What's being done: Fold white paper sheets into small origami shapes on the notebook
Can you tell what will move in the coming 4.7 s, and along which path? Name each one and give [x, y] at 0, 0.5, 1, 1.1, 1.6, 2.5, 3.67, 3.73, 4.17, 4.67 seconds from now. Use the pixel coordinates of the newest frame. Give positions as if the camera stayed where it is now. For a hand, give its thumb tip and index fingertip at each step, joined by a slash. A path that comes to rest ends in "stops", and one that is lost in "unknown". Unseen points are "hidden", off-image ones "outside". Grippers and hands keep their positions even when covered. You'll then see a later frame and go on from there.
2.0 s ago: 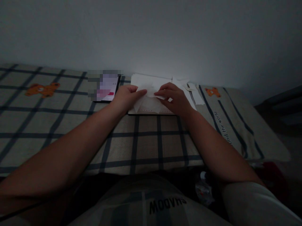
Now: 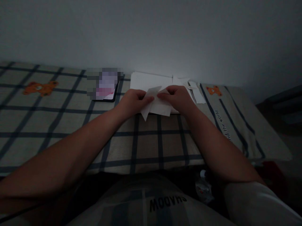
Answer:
folded white paper: [155, 102] [154, 102] [155, 102] [155, 102] [153, 97] [151, 94] [152, 103] [152, 103] [150, 92] [154, 96]
left hand: [152, 98]/[147, 106] [151, 101]/[151, 102] [151, 102]/[150, 104] [152, 101]/[150, 104] [149, 98]/[147, 100] [150, 98]/[149, 100] [154, 99]/[147, 104] [154, 99]/[146, 104] [146, 86]/[141, 91] unknown
right hand: [158, 95]/[162, 99] [158, 95]/[161, 98] [158, 96]/[161, 98] [158, 95]/[161, 98] [161, 82]/[160, 91] [159, 85]/[155, 97] [155, 89]/[153, 98] [155, 89]/[153, 98] [164, 78]/[151, 93] [155, 90]/[159, 96]

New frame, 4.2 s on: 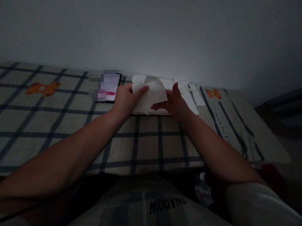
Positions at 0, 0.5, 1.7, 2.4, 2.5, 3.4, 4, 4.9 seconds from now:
folded white paper: [151, 94] [155, 98] [150, 99] [150, 103] [151, 107] [150, 111] [151, 112] [148, 108]
right hand: [165, 81]/[152, 95] [156, 92]/[159, 98] [159, 105]/[146, 90] [158, 93]/[158, 96] [157, 91]/[160, 95] [155, 97]/[157, 99] [155, 96]/[155, 98] [153, 98]/[154, 102]

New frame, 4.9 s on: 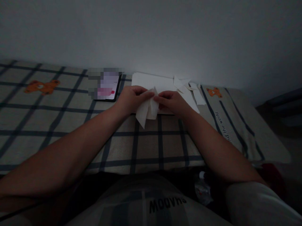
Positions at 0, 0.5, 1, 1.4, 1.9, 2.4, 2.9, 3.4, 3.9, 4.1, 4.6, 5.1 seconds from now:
folded white paper: [148, 107] [151, 101] [151, 101] [149, 103] [149, 105] [151, 108] [149, 98] [149, 102] [145, 99] [147, 99] [153, 98] [155, 96]
left hand: [153, 94]/[150, 98] [152, 98]/[147, 102] [151, 100]/[148, 101] [154, 99]/[150, 101] [153, 101]/[149, 103] [154, 105]/[148, 108] [151, 95]/[148, 98] [149, 93]/[147, 95] [145, 88]/[143, 90] [145, 88]/[142, 90] [146, 83]/[147, 87] [147, 92]/[148, 94]
right hand: [153, 97]/[154, 101] [155, 95]/[156, 98] [155, 95]/[158, 99] [154, 96]/[161, 100] [156, 93]/[157, 97] [156, 93]/[159, 95] [155, 92]/[156, 99] [153, 96]/[156, 102] [155, 99]/[155, 93] [152, 102]/[156, 93] [159, 89]/[160, 95] [168, 82]/[165, 87]

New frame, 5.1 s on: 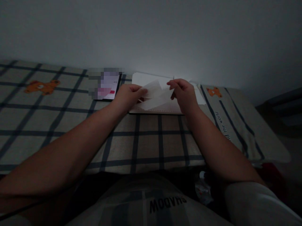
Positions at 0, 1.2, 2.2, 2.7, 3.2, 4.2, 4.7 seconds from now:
folded white paper: [155, 95] [158, 104] [158, 104] [153, 98] [156, 88] [147, 85] [150, 90]
left hand: [147, 92]/[148, 94] [155, 98]/[157, 95] [155, 101]/[158, 96] [146, 93]/[146, 84] [153, 84]/[152, 80] [145, 89]/[143, 90] [147, 94]/[144, 97]
right hand: [169, 82]/[165, 87] [156, 91]/[164, 95] [162, 91]/[165, 95] [163, 93]/[164, 95] [165, 85]/[166, 91] [162, 89]/[163, 89] [163, 94]/[158, 89]

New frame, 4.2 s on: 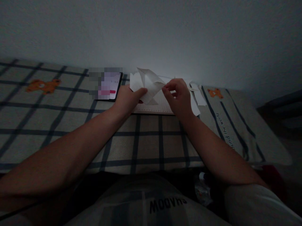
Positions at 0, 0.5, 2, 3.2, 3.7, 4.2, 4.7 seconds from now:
folded white paper: [148, 85] [151, 90] [154, 87] [154, 83] [153, 83] [153, 84] [146, 81]
left hand: [146, 89]/[144, 90] [148, 94]/[145, 97] [150, 92]/[148, 100] [154, 98]/[153, 98] [153, 96]/[153, 96] [155, 98]/[154, 98] [149, 89]/[149, 90]
right hand: [163, 89]/[164, 89] [163, 95]/[159, 89] [159, 95]/[159, 95] [160, 97]/[156, 96] [161, 99]/[154, 98] [161, 100]/[152, 95] [161, 99]/[155, 90]

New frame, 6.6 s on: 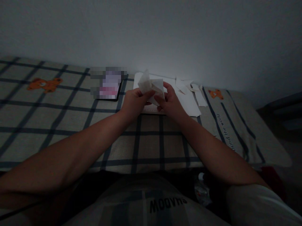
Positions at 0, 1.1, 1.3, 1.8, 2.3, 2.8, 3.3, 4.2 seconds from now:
folded white paper: [151, 86] [147, 81] [148, 81] [156, 94] [157, 95] [156, 105] [155, 103] [157, 102]
left hand: [155, 92]/[154, 93] [153, 87]/[152, 89] [152, 88]/[152, 88] [134, 70]/[145, 76] [155, 92]/[158, 93] [156, 90]/[156, 96] [156, 91]/[155, 95] [154, 90]/[153, 92]
right hand: [152, 94]/[156, 83] [155, 87]/[156, 96] [155, 87]/[153, 94] [161, 91]/[164, 98] [162, 86]/[165, 90] [158, 92]/[160, 98] [158, 91]/[159, 97] [158, 91]/[162, 98]

